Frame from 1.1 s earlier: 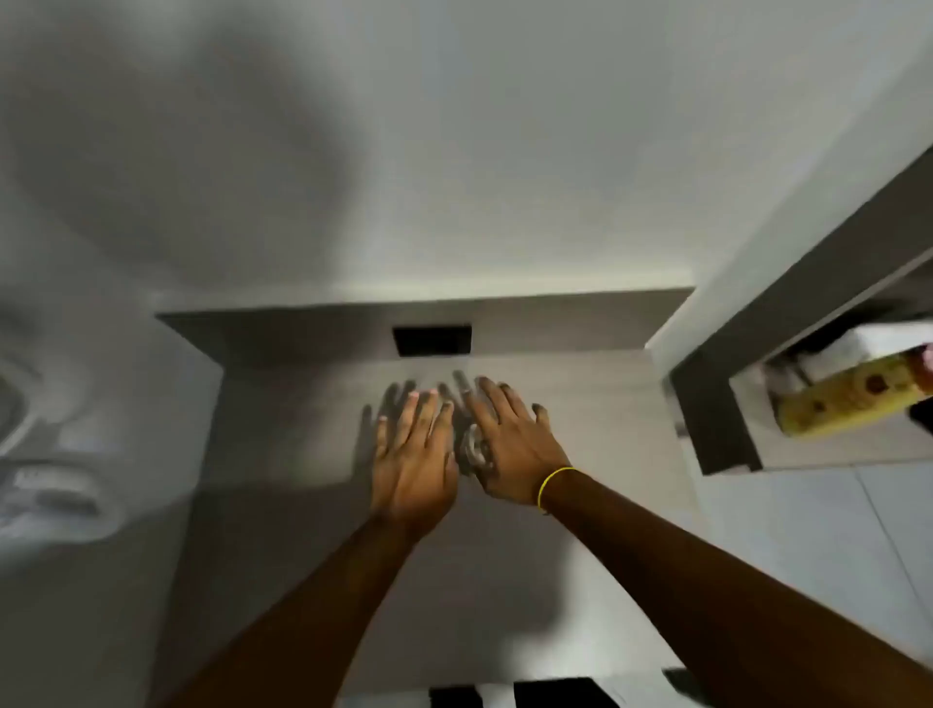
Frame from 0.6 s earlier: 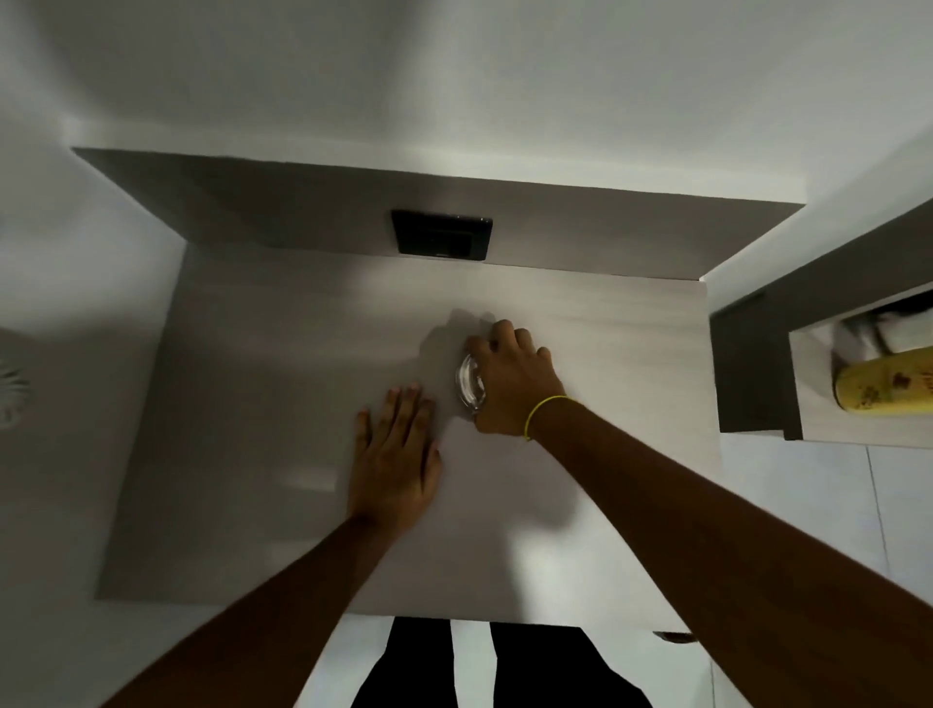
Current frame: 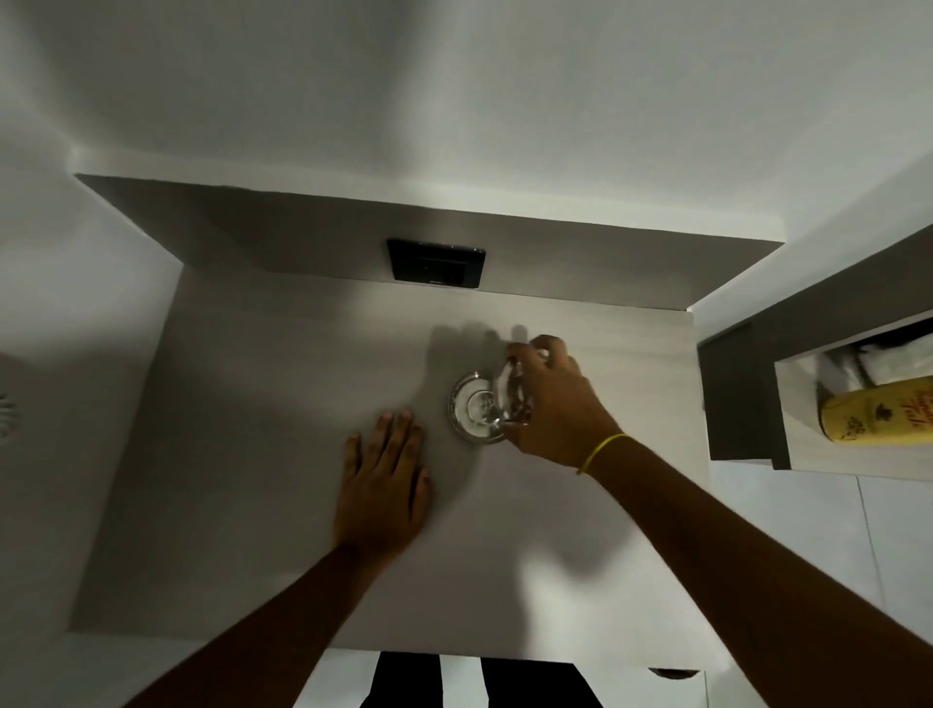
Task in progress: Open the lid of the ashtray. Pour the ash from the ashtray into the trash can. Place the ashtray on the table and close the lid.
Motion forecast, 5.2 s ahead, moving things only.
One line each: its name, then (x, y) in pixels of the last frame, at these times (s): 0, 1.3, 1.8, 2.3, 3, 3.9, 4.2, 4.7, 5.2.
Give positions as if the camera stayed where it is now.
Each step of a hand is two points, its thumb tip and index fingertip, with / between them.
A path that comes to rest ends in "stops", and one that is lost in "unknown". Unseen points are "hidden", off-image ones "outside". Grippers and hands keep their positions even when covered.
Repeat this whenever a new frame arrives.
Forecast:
round metal ashtray lid with center hole: (520, 390) (576, 405) (576, 405) (576, 405) (576, 405) (576, 405) (576, 405) (569, 400) (556, 403)
round metal ashtray bowl: (478, 407) (737, 544) (739, 638) (703, 621) (696, 607) (568, 456) (491, 408) stops
left hand: (421, 471)/(415, 425) (592, 582)/(617, 549) (592, 579)/(609, 544) (597, 579)/(599, 537) (598, 583)/(620, 557) (466, 505)/(464, 454) (445, 488)/(439, 442) stops
right hand: (497, 436)/(508, 351) (755, 577)/(778, 547) (773, 675)/(784, 618) (734, 653)/(723, 598) (723, 627)/(727, 589) (595, 477)/(613, 473) (523, 421)/(531, 417) (544, 432)/(564, 372) (520, 423)/(551, 362)

